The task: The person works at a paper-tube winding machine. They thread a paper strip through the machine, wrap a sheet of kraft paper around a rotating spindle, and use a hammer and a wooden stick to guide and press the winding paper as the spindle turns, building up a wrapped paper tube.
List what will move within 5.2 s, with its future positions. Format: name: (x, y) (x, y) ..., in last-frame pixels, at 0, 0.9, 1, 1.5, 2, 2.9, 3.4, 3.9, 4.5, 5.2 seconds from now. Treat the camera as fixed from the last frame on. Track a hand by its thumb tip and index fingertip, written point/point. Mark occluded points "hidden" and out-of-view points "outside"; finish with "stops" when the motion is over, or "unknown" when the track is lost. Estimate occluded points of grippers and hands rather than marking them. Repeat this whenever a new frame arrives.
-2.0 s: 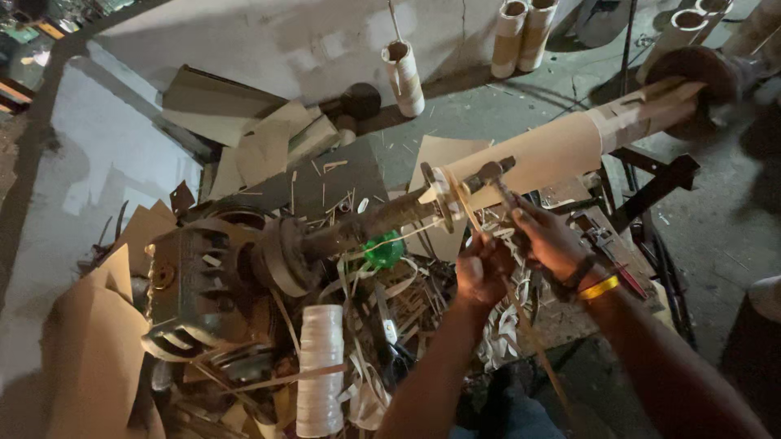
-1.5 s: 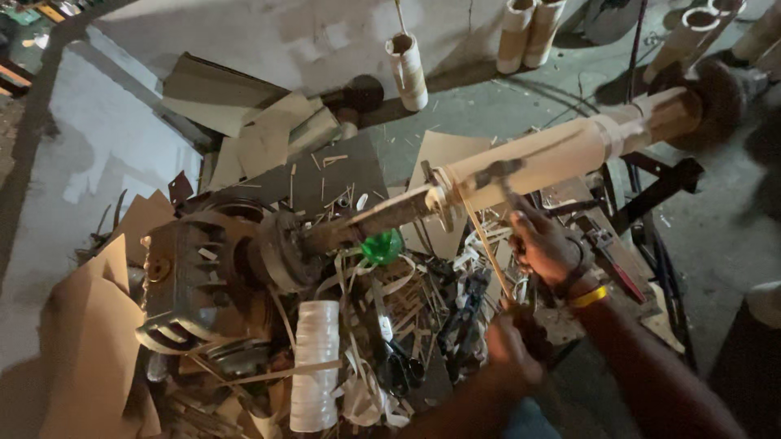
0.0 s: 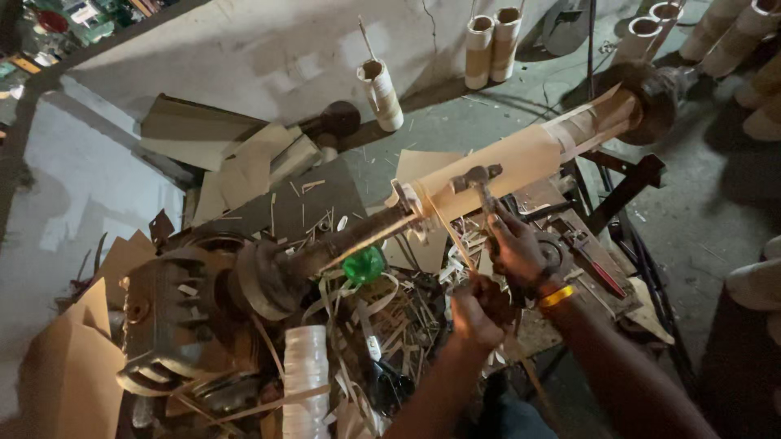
long narrow brown paper strip: (464, 252) (465, 258) (463, 256) (466, 263) (473, 275) (476, 267) (467, 251) (482, 281) (477, 267) (474, 245)
left hand: (474, 276)/(482, 294) (483, 298)/(494, 318) (472, 279)/(483, 303) (529, 328)/(489, 299) (506, 329)/(516, 331) (514, 325)/(526, 326) (481, 264)/(495, 262) (525, 350)/(507, 330) (543, 378)/(512, 313) (521, 307)/(491, 266)
right hand: (490, 222)/(483, 205) (492, 216)/(485, 201) (490, 219)/(484, 201) (494, 220)/(487, 200) (497, 215)/(493, 196) (498, 223)/(488, 214) (492, 211)/(484, 201) (499, 212)/(492, 198) (491, 209)/(486, 194) (499, 200)/(492, 189)

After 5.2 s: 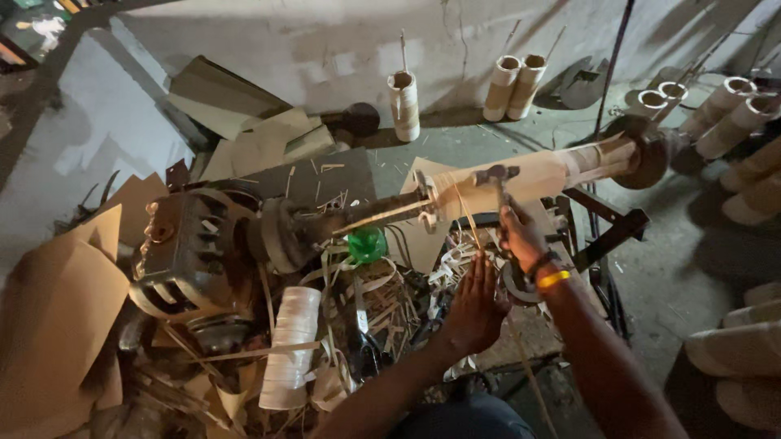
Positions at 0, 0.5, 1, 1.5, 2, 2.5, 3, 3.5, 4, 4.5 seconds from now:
long narrow brown paper strip: (477, 241) (479, 257) (480, 258) (475, 239) (484, 270) (480, 249) (486, 274) (484, 251) (476, 233) (481, 253)
left hand: (508, 304)/(488, 263) (493, 290)/(504, 299) (494, 314)/(500, 327) (481, 253)/(482, 272) (497, 321)/(506, 338) (473, 269)/(486, 288) (496, 319)/(509, 337) (489, 268)/(490, 291) (479, 243)/(485, 256) (494, 288)/(500, 303)

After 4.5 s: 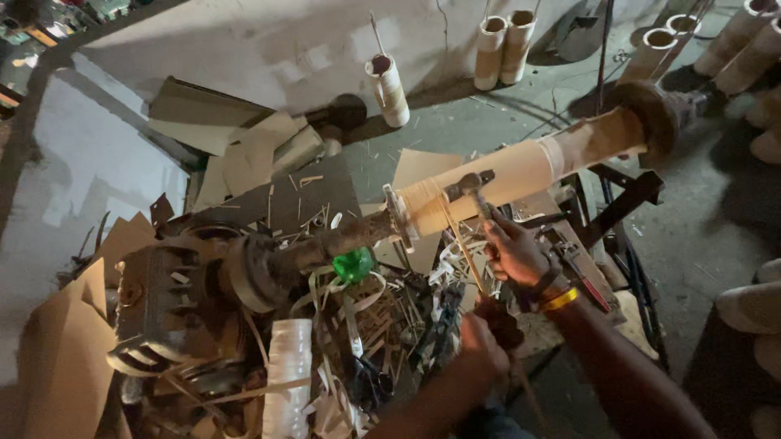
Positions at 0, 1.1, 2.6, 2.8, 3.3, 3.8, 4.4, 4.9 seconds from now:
small metal-headed hammer: (480, 202) (493, 194) (487, 197) (497, 196) (503, 190) (490, 198) (490, 199) (505, 191)
left hand: (486, 296)/(492, 314) (484, 283)/(488, 305) (483, 291)/(497, 310) (506, 329)/(518, 350) (482, 272)/(491, 290) (502, 321)/(511, 345) (495, 305)/(506, 330) (496, 296)/(502, 323)
right hand: (494, 223)/(488, 207) (499, 217)/(491, 208) (501, 215)/(495, 203) (503, 216)/(497, 207) (508, 210)/(498, 200) (504, 211)/(499, 197) (504, 214)/(498, 203) (510, 214)/(504, 202)

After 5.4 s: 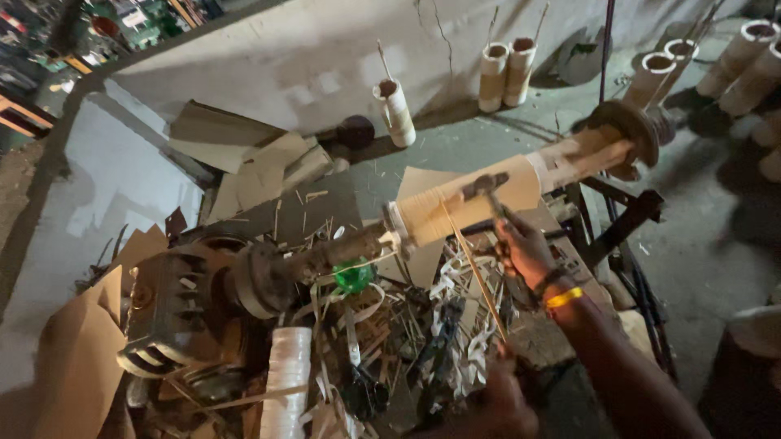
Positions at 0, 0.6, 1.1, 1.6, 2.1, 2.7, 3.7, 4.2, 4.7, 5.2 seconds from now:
small metal-headed hammer: (495, 204) (491, 209) (491, 212) (501, 200) (496, 206) (500, 205) (490, 205) (490, 204) (508, 199) (510, 196)
long narrow brown paper strip: (481, 284) (473, 263) (481, 280) (477, 263) (485, 275) (479, 268) (486, 275) (482, 259) (491, 274) (484, 251)
left hand: (504, 344)/(511, 363) (480, 279)/(485, 302) (491, 323)/(506, 344) (489, 292)/(496, 314) (508, 335)/(519, 358) (502, 315)/(510, 327) (507, 329)/(521, 348) (495, 288)/(502, 314) (507, 330)/(522, 347) (498, 285)/(501, 305)
right hand: (498, 225)/(492, 213) (498, 227)/(489, 223) (506, 233)/(500, 224) (507, 222)/(499, 213) (502, 226)/(497, 213) (505, 227)/(498, 212) (504, 223)/(497, 216) (504, 221)/(498, 206) (512, 222)/(508, 214) (513, 220)/(506, 209)

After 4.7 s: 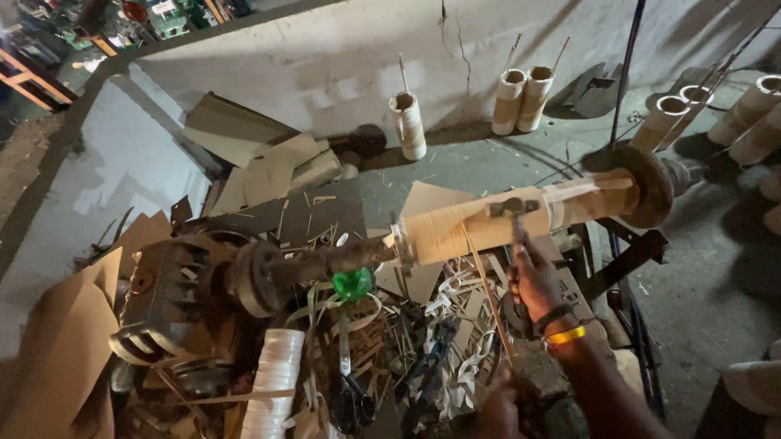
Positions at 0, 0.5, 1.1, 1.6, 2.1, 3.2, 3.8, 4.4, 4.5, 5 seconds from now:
small metal-headed hammer: (516, 226) (517, 222) (515, 223) (515, 229) (510, 224) (519, 227) (529, 221) (533, 225) (518, 226) (522, 225)
long narrow brown paper strip: (491, 298) (486, 274) (491, 294) (487, 282) (494, 287) (498, 287) (512, 291) (520, 296) (517, 293) (508, 270)
left hand: (502, 356)/(516, 374) (497, 309)/(499, 331) (505, 352)/(518, 366) (492, 320)/(501, 337) (513, 337)/(517, 359) (504, 303)/(510, 328) (528, 336)/(534, 364) (541, 343)/(549, 374) (542, 348)/(549, 379) (517, 292)/(521, 320)
right hand: (518, 249)/(514, 239) (519, 247)/(513, 235) (516, 246)/(509, 244) (519, 252)/(510, 246) (516, 245)/(513, 233) (527, 248)/(523, 233) (533, 245)/(528, 233) (541, 244)/(534, 241) (533, 242)/(527, 241) (539, 241)/(531, 235)

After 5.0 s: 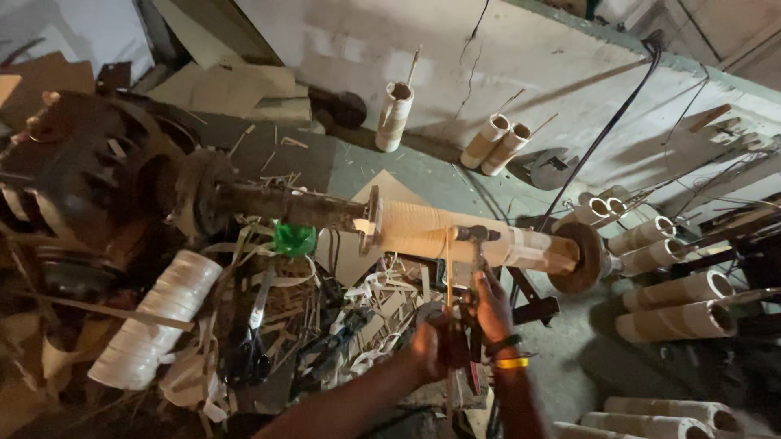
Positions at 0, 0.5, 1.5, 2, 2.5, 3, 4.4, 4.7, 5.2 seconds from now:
long narrow brown paper strip: (449, 287) (447, 296) (432, 298) (426, 316) (438, 291) (431, 307) (441, 285) (434, 312) (438, 286)
left hand: (447, 309)/(443, 334) (449, 350)/(448, 372) (431, 341)/(433, 361) (423, 358)/(426, 377) (432, 311)/(437, 335) (423, 367)/(429, 389) (436, 321)/(439, 344) (430, 363)/(434, 384) (431, 317)/(438, 339)
right hand: (486, 273)/(480, 264) (487, 276)/(486, 259) (474, 278)/(464, 272) (476, 276)/(469, 267) (479, 271)/(479, 255) (474, 270)/(470, 261) (482, 268)/(480, 256) stops

